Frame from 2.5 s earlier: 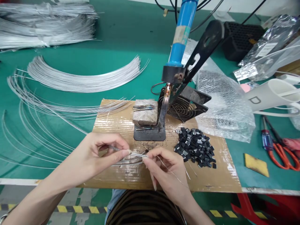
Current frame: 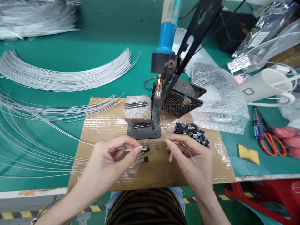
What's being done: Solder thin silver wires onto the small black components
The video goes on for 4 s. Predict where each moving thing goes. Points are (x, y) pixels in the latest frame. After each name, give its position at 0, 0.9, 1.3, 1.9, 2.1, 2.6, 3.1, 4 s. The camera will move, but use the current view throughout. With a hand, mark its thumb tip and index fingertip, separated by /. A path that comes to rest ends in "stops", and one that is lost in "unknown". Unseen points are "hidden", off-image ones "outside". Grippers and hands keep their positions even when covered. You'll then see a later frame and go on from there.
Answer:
thin silver wire pair: (73, 137) (75, 138) (77, 138) (80, 130) (79, 134) (78, 135) (78, 134) (81, 132)
small black component: hidden (153, 148) (150, 151) (150, 151) (150, 151) (150, 151) (151, 151) (152, 140)
solder wire strand: (193, 159) (183, 166) (180, 166) (181, 166) (180, 166) (180, 165) (180, 164) (166, 147)
left hand: (139, 149)/(140, 151) (144, 149)/(143, 154) (147, 151)/(147, 157) (146, 150)/(147, 158) (146, 150)/(148, 157) (147, 148)/(148, 156) (149, 148)/(149, 156) (148, 140)/(147, 146)
right hand: (168, 140)/(166, 139) (155, 148)/(152, 146) (153, 148)/(150, 147) (153, 149)/(150, 148) (153, 147)/(150, 147) (154, 147)/(150, 147) (155, 147)/(151, 146) (171, 145)/(168, 152)

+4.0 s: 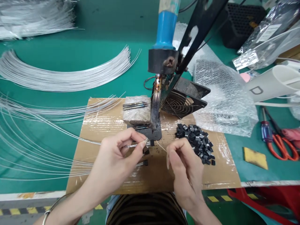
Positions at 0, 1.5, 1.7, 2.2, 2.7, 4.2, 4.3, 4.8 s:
thin silver wire pair: (75, 137) (79, 129) (78, 129) (77, 128) (77, 128) (75, 128) stops
small black component: (151, 143) (152, 134) stops
solder wire strand: (166, 151) (176, 156) (176, 156) (176, 155) (176, 156) (175, 154) stops
left hand: (147, 143)/(146, 150) (147, 133)/(150, 138) stops
right hand: (172, 149)/(168, 156) (165, 143)/(169, 153) stops

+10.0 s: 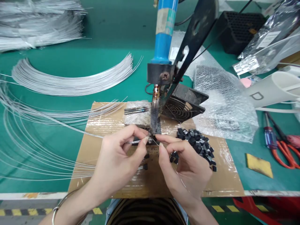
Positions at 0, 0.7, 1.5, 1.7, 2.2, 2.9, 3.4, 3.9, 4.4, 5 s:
thin silver wire pair: (79, 131) (79, 130) (78, 131) (77, 131) (77, 131) (74, 138) (61, 162) hidden hidden hidden
small black component: (151, 139) (152, 139) (152, 140) (152, 140) (152, 140) (143, 141) (145, 147) (146, 152) stops
solder wire strand: (169, 159) (169, 159) (169, 163) (169, 163) (169, 163) (196, 151) (201, 152) (205, 154) (204, 154) (205, 157)
thin silver wire pair: hidden hidden hidden hidden hidden hidden hidden hidden (30, 118) (34, 145)
left hand: (147, 140)/(149, 143) (146, 140)/(149, 144) (147, 140)/(149, 144) (147, 140)/(149, 144) (147, 139)/(149, 144) (133, 148)/(137, 151) (129, 157)/(134, 155) (107, 114)/(108, 115) (94, 120)/(96, 119) (105, 146)/(107, 145)
right hand: (160, 150)/(163, 157) (160, 150)/(162, 156) (160, 150)/(161, 155) (160, 150)/(160, 155) (160, 150)/(161, 155) (201, 147)/(188, 144) unknown

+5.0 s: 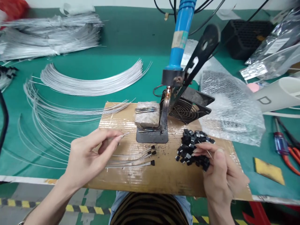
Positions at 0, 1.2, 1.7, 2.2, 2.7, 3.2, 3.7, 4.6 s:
solder wire strand: (210, 156) (179, 173) (179, 173) (209, 157) (208, 159) (200, 163) (198, 165) (193, 168)
thin silver wire pair: (66, 133) (92, 131) (94, 132) (94, 135) (94, 134) (96, 134) (96, 133) (98, 133)
small black component: hidden hidden hidden hidden hidden hidden (171, 149) (162, 150)
left hand: (118, 139)/(120, 138) (142, 156)/(140, 165) (147, 160)/(144, 168) (148, 157)/(147, 162) (149, 155)/(150, 157) (151, 153)/(150, 158) (151, 152)/(151, 154) (153, 151)/(151, 154)
right hand: (220, 151)/(199, 147) (152, 162)/(153, 167) (149, 165)/(153, 169) (186, 131)/(187, 133) (186, 132)/(188, 132) (177, 145)/(175, 143) (173, 147)/(170, 147) (165, 149)/(162, 147)

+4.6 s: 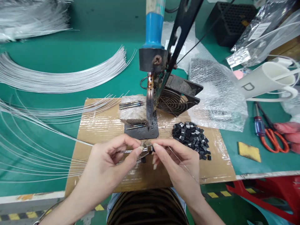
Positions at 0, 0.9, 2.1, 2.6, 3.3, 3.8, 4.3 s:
solder wire strand: (183, 164) (180, 165) (171, 155) (171, 150) (171, 150) (171, 151) (170, 153)
thin silver wire pair: (69, 138) (69, 137) (74, 128) (74, 126) stops
small black component: (151, 148) (147, 150) (148, 133) (149, 130) stops
left hand: (141, 150)/(140, 153) (144, 150)/(143, 155) (145, 133)/(144, 136) (142, 131)/(144, 132) stops
right hand: (154, 146)/(150, 145) (152, 148)/(147, 146) (159, 144)/(163, 152) (159, 140)/(163, 147) stops

